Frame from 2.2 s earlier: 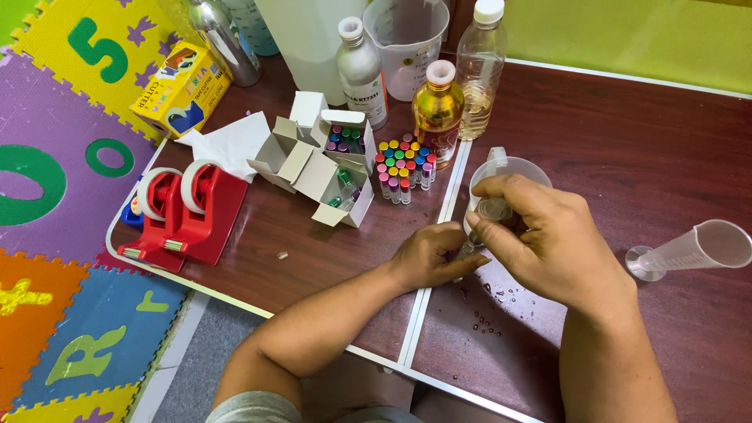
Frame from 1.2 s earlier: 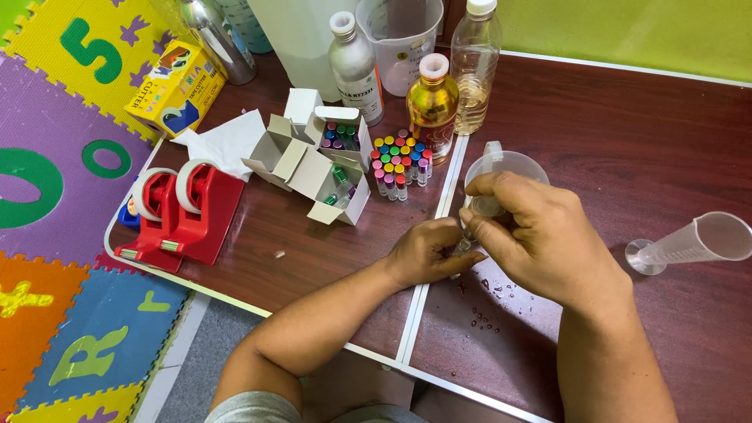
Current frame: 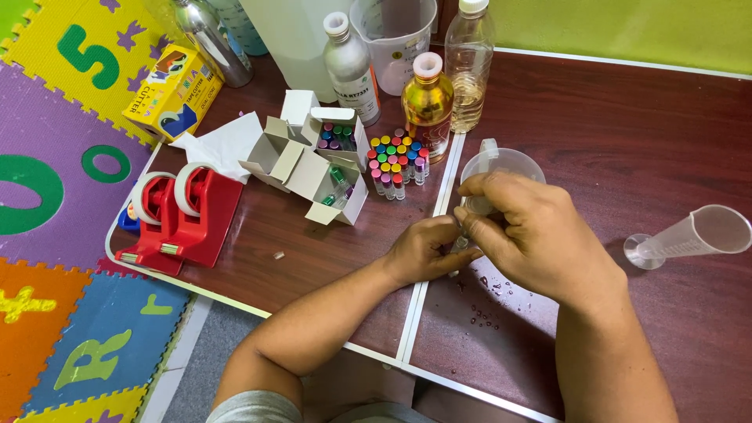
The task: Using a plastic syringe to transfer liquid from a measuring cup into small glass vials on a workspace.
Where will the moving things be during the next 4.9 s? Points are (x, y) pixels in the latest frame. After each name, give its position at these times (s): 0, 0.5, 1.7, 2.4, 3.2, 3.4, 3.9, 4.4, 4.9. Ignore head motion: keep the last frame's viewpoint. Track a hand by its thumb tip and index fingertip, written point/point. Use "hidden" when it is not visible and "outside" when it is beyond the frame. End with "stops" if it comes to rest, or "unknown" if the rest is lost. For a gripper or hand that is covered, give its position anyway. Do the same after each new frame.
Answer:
clear plastic syringe: (472, 213) (473, 212) (525, 160) (489, 185) (505, 170) (513, 180) (491, 191) (471, 207) (468, 206)
left hand: (477, 253)/(449, 249) (477, 253)/(443, 251) (464, 244)/(454, 248) (467, 246)/(453, 249) (468, 252)/(450, 251) stops
right hand: (464, 216)/(465, 197) (462, 217)/(462, 196) (520, 155)/(526, 136) (495, 189)/(486, 172) (506, 164)/(508, 153) (530, 151)/(531, 154) (468, 191)/(489, 156) (453, 200)/(467, 166) (448, 203)/(459, 168)

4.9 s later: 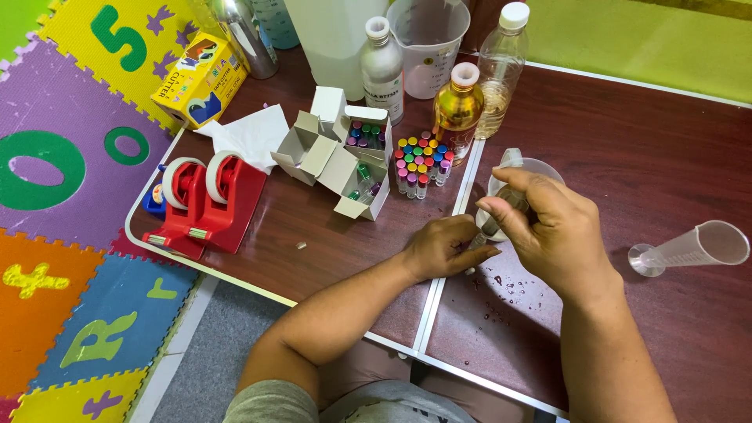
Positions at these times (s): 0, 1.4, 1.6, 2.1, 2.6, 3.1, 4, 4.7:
clear plastic syringe: (503, 209) (498, 210) (497, 210) (493, 214) (541, 179) (518, 185) (523, 187) (553, 184)
right hand: (484, 205)/(497, 174) (483, 207)/(491, 182) (482, 209)/(488, 183) (479, 202)/(480, 186) (551, 163)/(547, 149) (521, 182)/(520, 170) (518, 185)/(530, 177) (545, 175)/(562, 180)

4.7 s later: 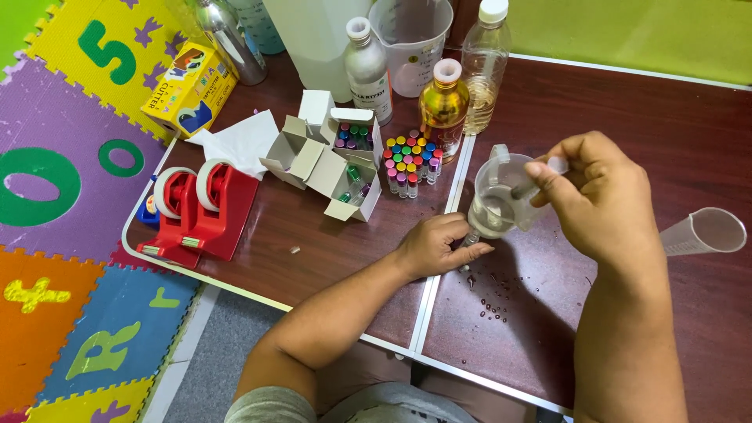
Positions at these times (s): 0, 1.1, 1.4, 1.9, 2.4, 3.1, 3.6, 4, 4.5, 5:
clear plastic syringe: (539, 177) (493, 202) (489, 204) (487, 205) (486, 206) (486, 207) (486, 206) (487, 207) (482, 210) (497, 203)
right hand: (532, 168)/(548, 172) (471, 200)/(482, 165) (469, 203)/(476, 171) (466, 207)/(471, 175) (466, 207)/(472, 178) (467, 206)/(472, 182) (468, 206)/(474, 182) (470, 206)/(473, 183) (465, 208)/(472, 191) (480, 202)/(484, 177)

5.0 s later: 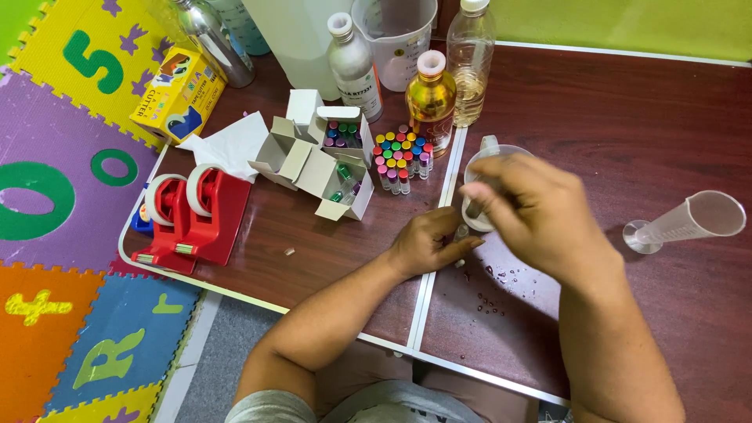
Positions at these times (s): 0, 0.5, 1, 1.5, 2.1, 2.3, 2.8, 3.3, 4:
clear plastic syringe: (483, 196) (502, 174) (497, 181) (503, 172) (494, 194) (486, 198) (467, 210) (461, 213) (458, 214)
left hand: (476, 242)/(462, 237) (477, 243)/(450, 242) (476, 242)/(459, 239) (479, 249)/(458, 243) (479, 241)/(451, 244) stops
right hand: (466, 196)/(469, 170) (506, 177)/(507, 166) (496, 182)/(501, 172) (494, 169)/(509, 158) (485, 167)/(488, 159) (475, 174)/(477, 163) (456, 184)/(452, 175) (452, 186)/(447, 180) (447, 188)/(444, 186)

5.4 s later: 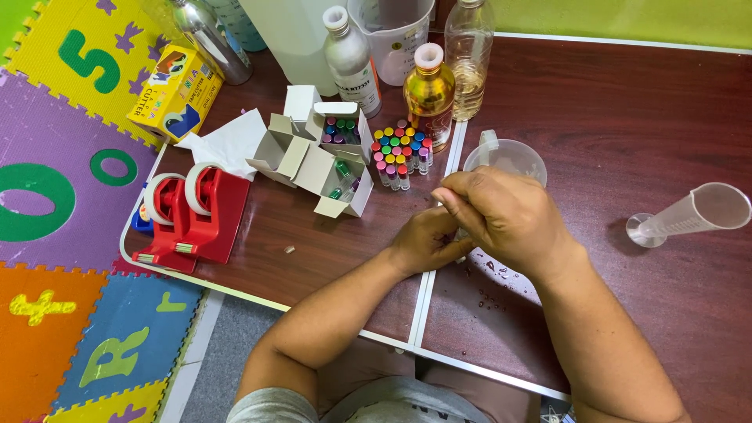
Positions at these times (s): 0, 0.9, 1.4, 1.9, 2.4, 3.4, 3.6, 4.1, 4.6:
clear plastic syringe: (456, 211) (527, 158) (522, 180) (555, 233) (478, 236) (466, 243) (466, 242) (466, 240) (465, 233)
small glass vial: (461, 234) (462, 235) (453, 224) (440, 212) (428, 203) (437, 215) (440, 217) stops
left hand: (478, 241)/(457, 242) (479, 244)/(456, 241) (470, 235)/(447, 234) (457, 218)/(428, 225) (444, 209)/(419, 218) (455, 220)/(428, 227) (458, 221)/(432, 228) stops
right hand: (441, 189)/(441, 190) (505, 138)/(517, 135) (491, 173)/(510, 167) (524, 247)/(554, 238) (481, 245)/(494, 249) (458, 270)/(455, 258) (452, 269)/(452, 259) (452, 267)/(454, 258) (468, 257)/(471, 239)

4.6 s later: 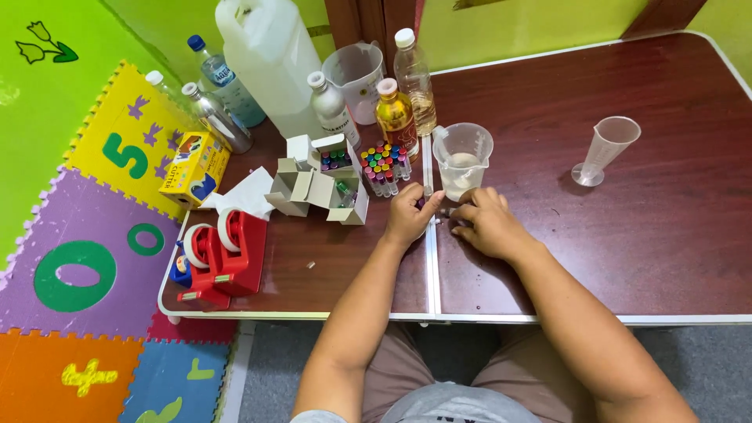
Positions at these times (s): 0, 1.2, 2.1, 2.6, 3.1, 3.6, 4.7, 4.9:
clear plastic syringe: (450, 214) (462, 213) (472, 215) stops
small glass vial: (428, 195) (431, 196) (449, 217) hidden hidden hidden hidden hidden
left hand: (441, 194)/(425, 207) (446, 195)/(430, 207) (463, 218)/(446, 220) (465, 222)/(451, 220) (461, 221)/(456, 215) (461, 223)/(454, 218) (455, 223)/(459, 215) (455, 221)/(458, 215)
right hand: (458, 233)/(456, 217) (462, 212)/(453, 207) (462, 210)/(455, 213) (454, 210)/(452, 210) stops

